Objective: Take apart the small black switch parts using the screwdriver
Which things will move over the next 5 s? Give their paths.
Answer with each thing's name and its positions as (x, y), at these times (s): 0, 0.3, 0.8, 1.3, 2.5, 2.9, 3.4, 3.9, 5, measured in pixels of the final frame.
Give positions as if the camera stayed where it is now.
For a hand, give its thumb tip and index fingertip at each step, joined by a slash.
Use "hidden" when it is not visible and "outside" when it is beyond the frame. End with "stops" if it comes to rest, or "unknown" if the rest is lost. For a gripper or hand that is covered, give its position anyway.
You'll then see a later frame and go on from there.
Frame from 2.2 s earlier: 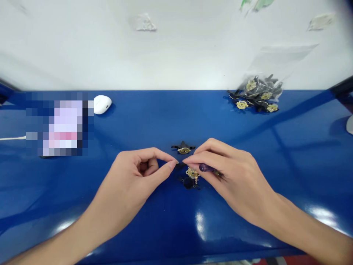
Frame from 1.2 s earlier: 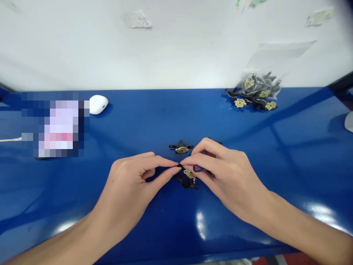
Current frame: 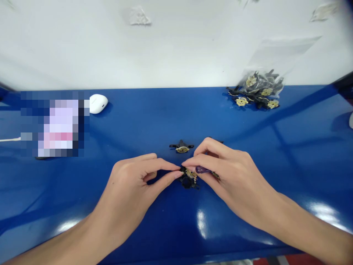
screwdriver with purple and red handle: (202, 170) (206, 165) (224, 166) (211, 180) (211, 168) (208, 171) (209, 170) (219, 166) (207, 187)
tiny metal screw: hidden hidden (163, 161) (170, 172) (152, 158) (153, 158) (154, 158) (163, 162) (183, 185)
left hand: (178, 171)/(183, 173) (178, 166)/(179, 169) (145, 131)/(188, 142) (150, 135)/(200, 151) (138, 131)/(181, 142) (139, 131)/(181, 142) (138, 130)/(181, 143) (141, 130)/(194, 144) (127, 165)/(194, 150)
right hand: (196, 165)/(185, 169) (198, 162)/(187, 164) (202, 157)/(191, 157) (193, 171)/(185, 173) (199, 169)/(200, 178) (198, 173)/(198, 180) (198, 172)/(198, 179) (201, 165)/(193, 163) (200, 173)/(193, 186)

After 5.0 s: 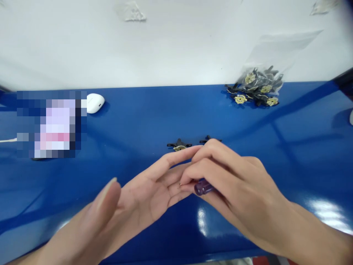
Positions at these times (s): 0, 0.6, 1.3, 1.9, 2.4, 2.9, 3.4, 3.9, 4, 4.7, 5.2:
screwdriver with purple and red handle: (204, 187) (203, 164) (203, 168) (204, 165) (215, 158) (215, 161) (203, 167) (202, 167) (203, 167) (208, 164) (239, 134)
left hand: (120, 166)/(190, 149) (122, 117)/(170, 135) (133, 129)/(170, 140) (135, 129)/(172, 142) (132, 130)/(171, 141) (132, 129)/(172, 140) (132, 130)/(173, 143) (134, 130)/(173, 142) (133, 130)/(173, 142) (135, 130)/(173, 142) (142, 134)/(174, 147)
right hand: (197, 172)/(190, 186) (194, 167)/(195, 171) (189, 172)/(191, 176) (190, 169)/(192, 174) (198, 163)/(199, 167) (198, 168)/(200, 175) (193, 170)/(191, 176) (193, 169)/(191, 177) (193, 169)/(192, 177) (196, 166)/(193, 174) (229, 125)/(220, 123)

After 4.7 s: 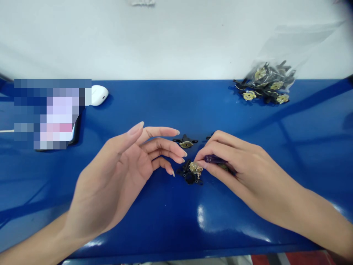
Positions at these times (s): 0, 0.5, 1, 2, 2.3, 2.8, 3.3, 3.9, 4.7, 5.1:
screwdriver with purple and red handle: (215, 160) (251, 130) (246, 132) hidden hidden (251, 114) (315, 115) (260, 138) (257, 144) (256, 146)
black switch part with brass plate: (186, 142) (186, 142) (186, 142) (186, 142) (185, 139) (171, 140) (174, 150) (178, 154) (181, 159) (181, 153)
left hand: (142, 121)/(181, 136) (149, 125)/(182, 141) (159, 133)/(177, 148) (180, 155)/(186, 139) (177, 155)/(197, 143) (176, 148)/(182, 138) (183, 161)/(188, 141) (185, 164)/(186, 150) (190, 173)/(193, 156) (188, 163)/(190, 145)
right hand: (203, 162)/(199, 170) (240, 119)/(230, 117) (237, 126)/(236, 121) (236, 124)/(227, 122) (236, 126)/(246, 123) (245, 118)/(256, 119) (338, 85)/(283, 128) (255, 131)/(252, 136) (254, 126)/(243, 148) (245, 126)/(232, 140)

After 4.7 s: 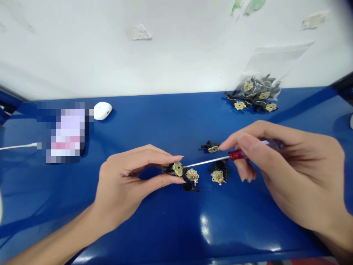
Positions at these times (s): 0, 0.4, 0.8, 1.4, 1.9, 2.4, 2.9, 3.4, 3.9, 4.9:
screwdriver with purple and red handle: (237, 155) (235, 157) (234, 156) (231, 155) (230, 154) (232, 156) (231, 154) (231, 157) (230, 154) (241, 148)
black switch part with brass plate: (176, 169) (175, 164) (174, 163) (171, 161) (168, 156) (172, 161) (172, 161) (172, 163) (172, 163) (168, 159)
left hand: (184, 181)/(185, 166) (183, 172)/(183, 156) (180, 169)/(182, 159) (175, 165)/(176, 159) (174, 157)/(175, 161) (178, 161)/(180, 159) (179, 160)/(182, 159) (180, 162)/(179, 163) (183, 162)/(182, 162) (175, 159)/(175, 158)
right hand: (233, 140)/(226, 158) (226, 140)/(217, 152) (226, 137)/(214, 148) (227, 149)/(230, 147) (226, 154)/(219, 156) (225, 142)/(217, 140) (223, 149)/(223, 143) (221, 146)/(220, 143) (218, 144)/(219, 143) (234, 135)/(230, 131)

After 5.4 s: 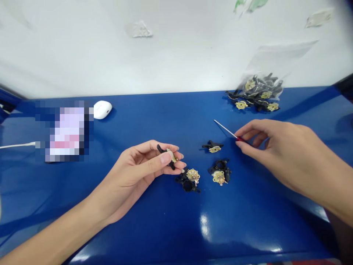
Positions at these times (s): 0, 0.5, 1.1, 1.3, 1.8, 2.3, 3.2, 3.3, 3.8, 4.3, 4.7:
black switch part with brass plate: (169, 156) (176, 167) (179, 173) (180, 173) (181, 172) (181, 169) (169, 157) (169, 157) (167, 155) (167, 151) (162, 149)
tiny metal screw: hidden hidden hidden hidden hidden hidden (195, 159) (195, 158) (184, 154) stops
left hand: (175, 152)/(178, 153) (184, 166)/(187, 163) (187, 172)/(190, 172) (188, 175)/(189, 173) (191, 179)/(194, 174) (186, 176)/(194, 169) (178, 156)/(180, 154) (178, 157)/(180, 154) (176, 153)/(178, 154) (174, 150)/(178, 149) (166, 144)/(172, 145)
right hand: (238, 142)/(235, 139) (196, 175)/(189, 173) (199, 178)/(190, 184) (195, 176)/(191, 183) (197, 176)/(194, 186) (204, 168)/(198, 180) (205, 160)/(199, 166) (205, 158)/(199, 164) (189, 151)/(190, 159) (187, 153)/(186, 158) (198, 145)/(194, 145)

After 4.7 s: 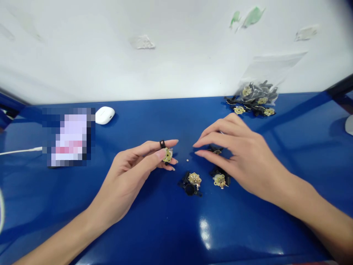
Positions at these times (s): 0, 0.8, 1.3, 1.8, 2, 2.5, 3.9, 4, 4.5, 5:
screwdriver with purple and red handle: hidden (237, 137) (222, 164) (219, 162) (217, 163) (216, 167) (230, 155) (230, 157) (232, 156) (232, 160)
black switch part with brass plate: (167, 154) (173, 154) (170, 154) (166, 156) (166, 156) (166, 156) (181, 152) stops
left hand: (170, 149)/(176, 150) (179, 161)/(176, 146) (178, 158)/(176, 148) (171, 156)/(171, 148) (172, 157)/(172, 149) (169, 158)/(170, 149) (190, 156)/(178, 134) (190, 156)/(179, 135) (189, 158)/(188, 149) (189, 157)/(186, 147)
right hand: (200, 150)/(197, 150) (236, 130)/(237, 140) (220, 159)/(230, 178) (210, 161)/(209, 170) (208, 162)/(207, 171) (206, 163)/(215, 184) (231, 153)/(227, 149) (230, 154)/(231, 144) (226, 155)/(228, 146) (226, 161)/(227, 153)

